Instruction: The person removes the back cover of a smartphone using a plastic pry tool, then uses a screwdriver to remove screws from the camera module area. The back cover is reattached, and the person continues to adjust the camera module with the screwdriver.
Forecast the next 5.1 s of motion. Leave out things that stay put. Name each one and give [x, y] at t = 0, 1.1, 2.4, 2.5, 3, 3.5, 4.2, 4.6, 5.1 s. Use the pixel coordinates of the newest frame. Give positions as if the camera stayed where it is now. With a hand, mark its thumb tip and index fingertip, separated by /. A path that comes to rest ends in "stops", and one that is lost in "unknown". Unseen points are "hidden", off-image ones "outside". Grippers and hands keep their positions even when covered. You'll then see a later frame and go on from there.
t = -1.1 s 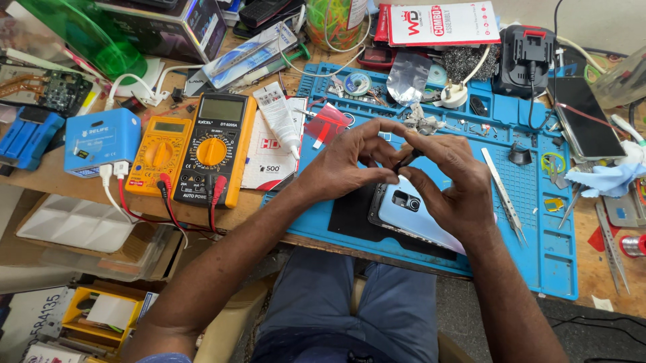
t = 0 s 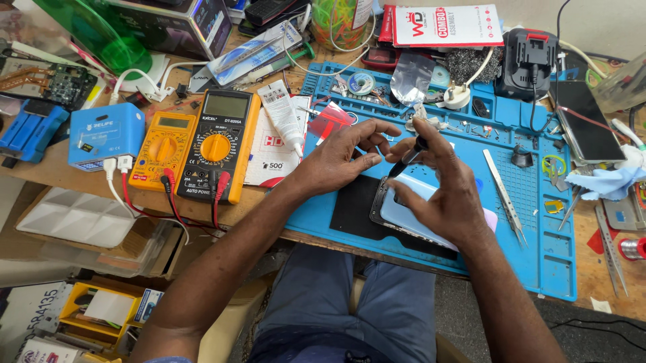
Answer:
blue and pink gradient smartphone: [429, 214] [429, 214] [436, 225] [435, 223] [433, 221] [438, 218] [438, 216] [438, 216] [431, 217]
black precision screwdriver: [408, 158] [487, 128] [481, 158] [466, 158] [452, 161] [448, 164] [442, 160] [452, 162] [435, 173]
left hand: [379, 160]/[399, 132] [415, 166]/[419, 164] [383, 247]/[401, 184] [385, 248]/[398, 188] [386, 248]/[394, 196] [396, 231]/[407, 175] [393, 243]/[413, 180] [391, 236]/[411, 175] [396, 217]/[413, 161]
right hand: [393, 182]/[418, 117] [464, 139]/[538, 86] [458, 169]/[520, 122] [447, 171]/[498, 124] [435, 174]/[475, 133] [434, 173]/[456, 132] [443, 162]/[457, 133] [450, 166]/[444, 135] [439, 174]/[431, 148]

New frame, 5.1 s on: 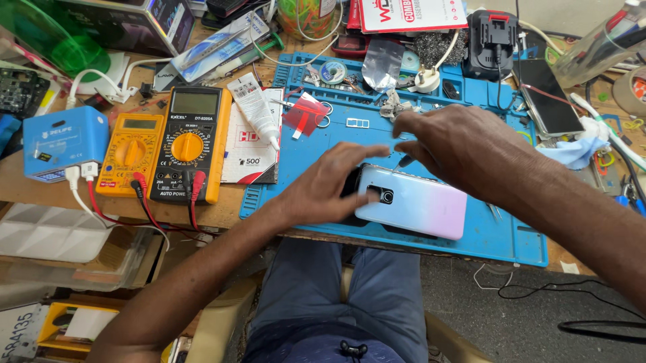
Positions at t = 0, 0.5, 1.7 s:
black precision screwdriver: [407, 159] [402, 148] [451, 130]
left hand: [372, 205]/[384, 149] [398, 171]/[413, 124] [381, 166]/[384, 148]
right hand: [410, 160]/[401, 135] [390, 158]/[395, 119] [427, 144]/[490, 90]

